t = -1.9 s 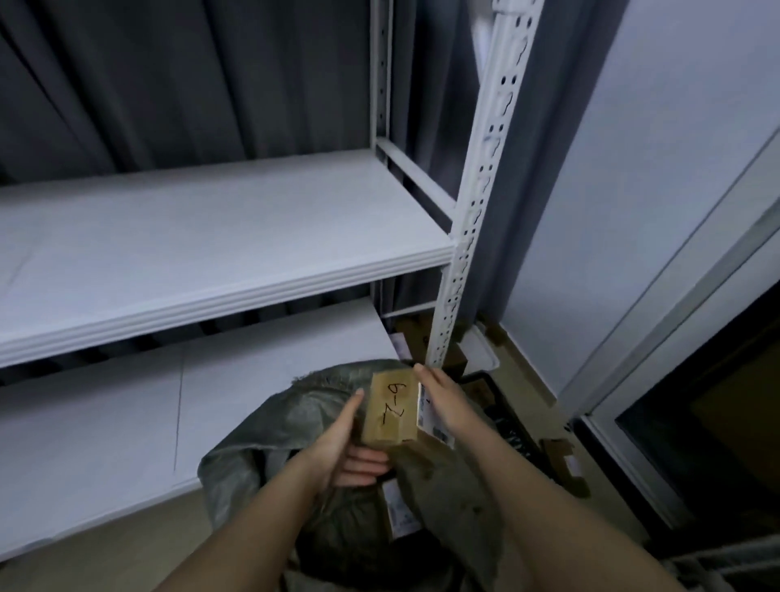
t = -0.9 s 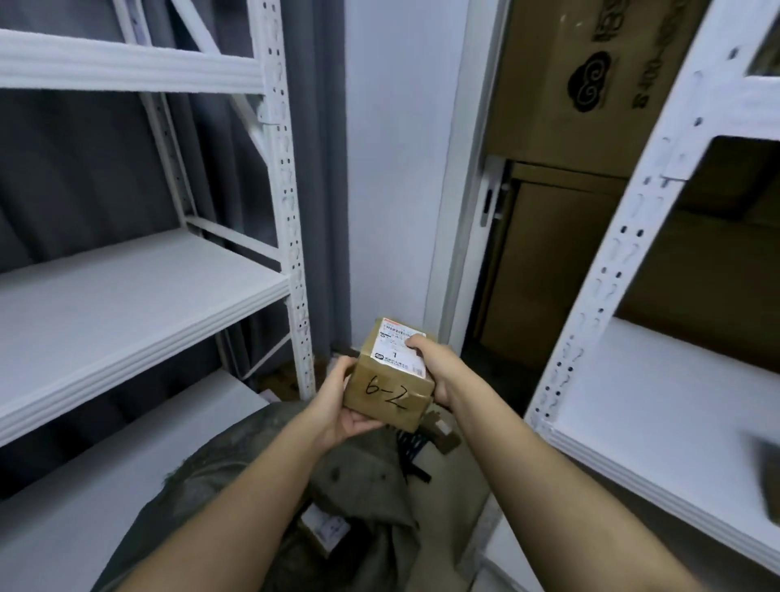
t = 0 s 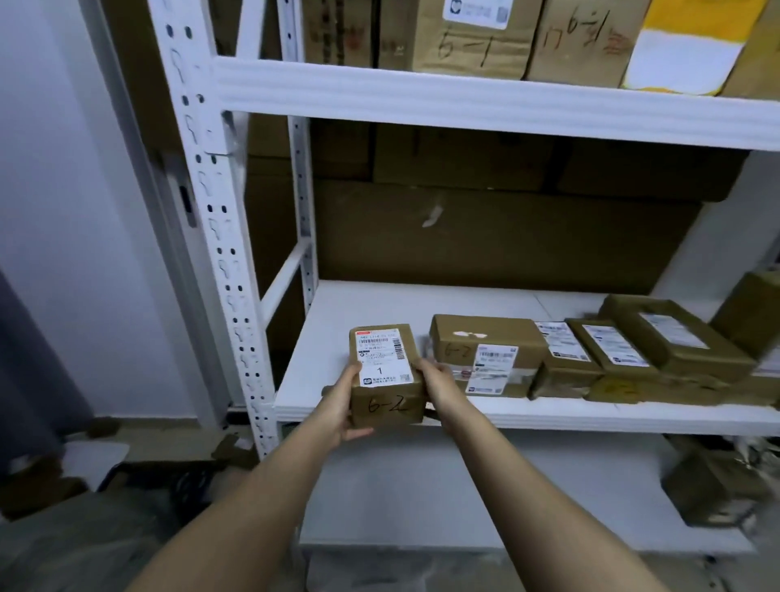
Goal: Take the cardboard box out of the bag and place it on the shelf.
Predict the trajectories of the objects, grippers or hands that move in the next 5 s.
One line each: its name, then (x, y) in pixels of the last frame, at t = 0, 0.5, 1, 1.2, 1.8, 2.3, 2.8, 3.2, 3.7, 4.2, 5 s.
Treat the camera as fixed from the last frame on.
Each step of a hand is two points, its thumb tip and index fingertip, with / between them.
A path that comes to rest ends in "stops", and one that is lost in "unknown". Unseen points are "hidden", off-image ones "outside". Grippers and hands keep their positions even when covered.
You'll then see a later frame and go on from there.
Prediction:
small cardboard box marked 6-2: (385, 373) (395, 380) (396, 367) (398, 362) (406, 353) stops
gray-green woven bag: (79, 543) (79, 543) (79, 543) (79, 543) (79, 543) (79, 543) (79, 543) outside outside outside outside
left hand: (362, 361)/(368, 378) (385, 374)/(383, 384) (383, 363)/(376, 368) (385, 361)/(378, 367) (351, 379)/(352, 386) (76, 564)/(85, 570) outside outside outside outside outside
right hand: (414, 361)/(410, 364) (416, 385)/(422, 381) (418, 381)/(426, 391) (418, 381)/(424, 388) (385, 409)/(388, 410) (157, 518)/(161, 524) outside outside outside outside outside

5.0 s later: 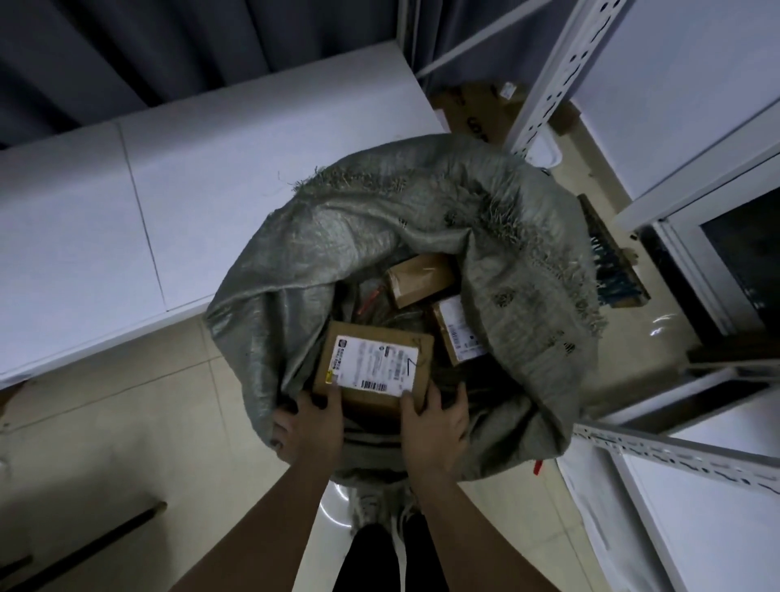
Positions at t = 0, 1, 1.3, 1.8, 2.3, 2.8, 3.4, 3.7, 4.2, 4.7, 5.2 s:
cardboard box with 4005 sticker: (374, 367) outside outside hidden hidden hidden hidden hidden hidden hidden hidden
left hand: (330, 381)/(305, 386) outside unknown
right hand: (408, 387)/(430, 377) outside unknown

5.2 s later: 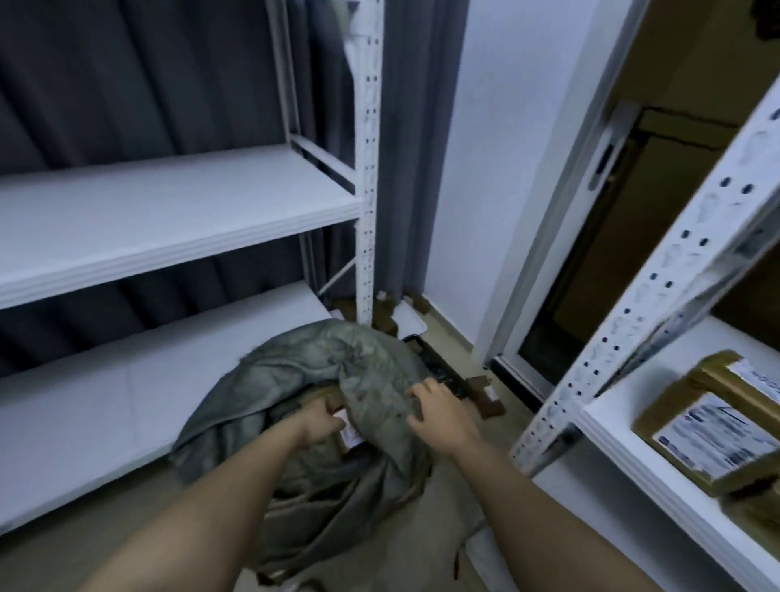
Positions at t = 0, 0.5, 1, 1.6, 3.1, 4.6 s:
flat cardboard box with bent corner: (347, 431) (347, 431) (347, 431) (353, 426) (407, 385) hidden
left hand: (350, 415)/(350, 401) (303, 396)/(287, 382) (337, 438)/(320, 409) (360, 442)/(344, 404) (405, 358)/(400, 370) unknown
right hand: (404, 407)/(406, 389) (342, 424)/(350, 403) (345, 433)/(344, 416) (363, 418)/(361, 396) (427, 369)/(429, 371) unknown

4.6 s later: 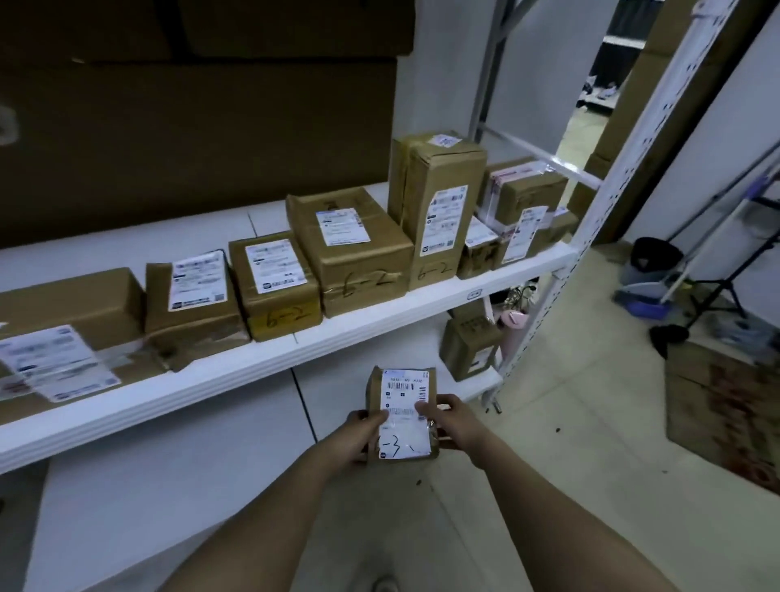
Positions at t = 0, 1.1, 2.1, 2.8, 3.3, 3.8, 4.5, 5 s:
flat cardboard box with bent corner: (403, 414) (457, 372) (442, 375) (439, 369) stops
left hand: (385, 409)/(388, 418) (458, 378)/(446, 371) (438, 387)/(426, 376) (438, 382)/(426, 374) (429, 406)/(418, 404) (386, 436)/(372, 445) outside unknown
right hand: (414, 403)/(426, 402) (468, 371)/(468, 359) (455, 382)/(459, 382) (454, 382)/(449, 380) (448, 403)/(450, 410) (417, 399)/(419, 402) outside outside

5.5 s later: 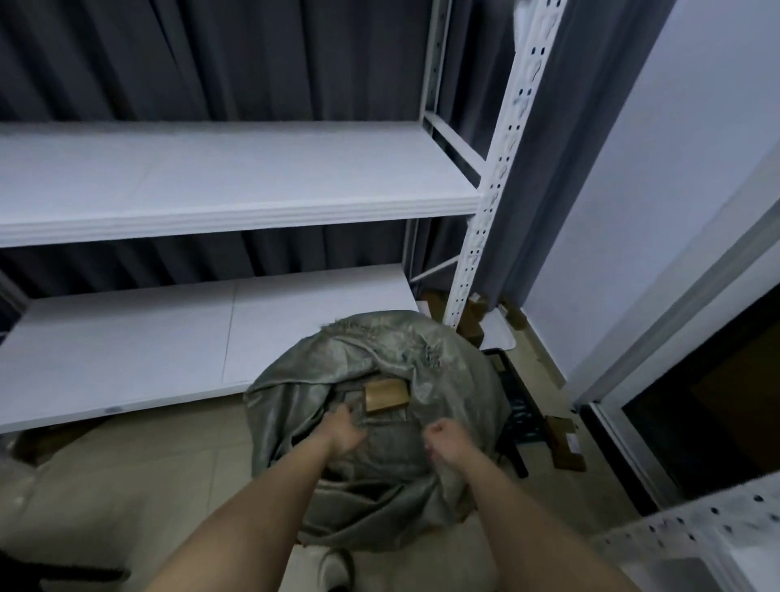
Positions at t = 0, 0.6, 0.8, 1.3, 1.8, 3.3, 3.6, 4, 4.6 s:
small cardboard box marked 6-3: (386, 394) (386, 394) (386, 394) (384, 398) (374, 369) outside hidden hidden hidden
left hand: (376, 426)/(350, 409) (373, 396)/(361, 371) (379, 407)/(366, 379) (384, 413)/(365, 387) (351, 349)/(374, 372) outside unknown
right hand: (424, 433)/(423, 441) (390, 401)/(394, 400) (382, 404)/(386, 400) (386, 411)/(389, 405) (397, 351)/(396, 362) outside unknown

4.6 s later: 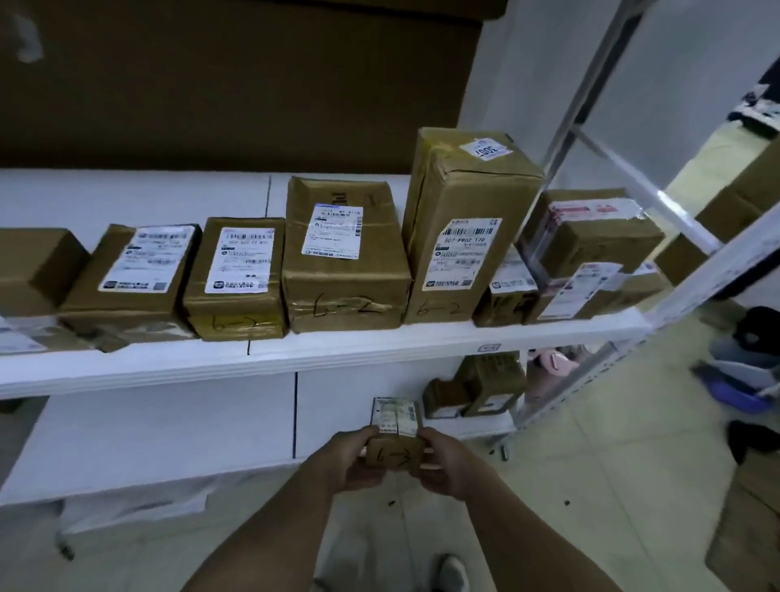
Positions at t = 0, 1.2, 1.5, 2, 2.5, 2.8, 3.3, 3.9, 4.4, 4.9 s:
small cardboard box marked 6-3: (395, 435) (411, 410) (410, 405) (413, 398) (413, 398) (413, 398) hidden hidden hidden hidden
left hand: (384, 428)/(386, 443) (405, 425)/(402, 424) (405, 423)/(405, 424) (403, 425)/(403, 426) (351, 459)/(354, 467) (213, 540)/(221, 546) outside outside outside outside
right hand: (417, 431)/(410, 447) (426, 426)/(423, 429) (427, 427)/(421, 428) (435, 433)/(430, 431) (382, 457)/(384, 464) (283, 483)/(287, 492) outside outside outside outside

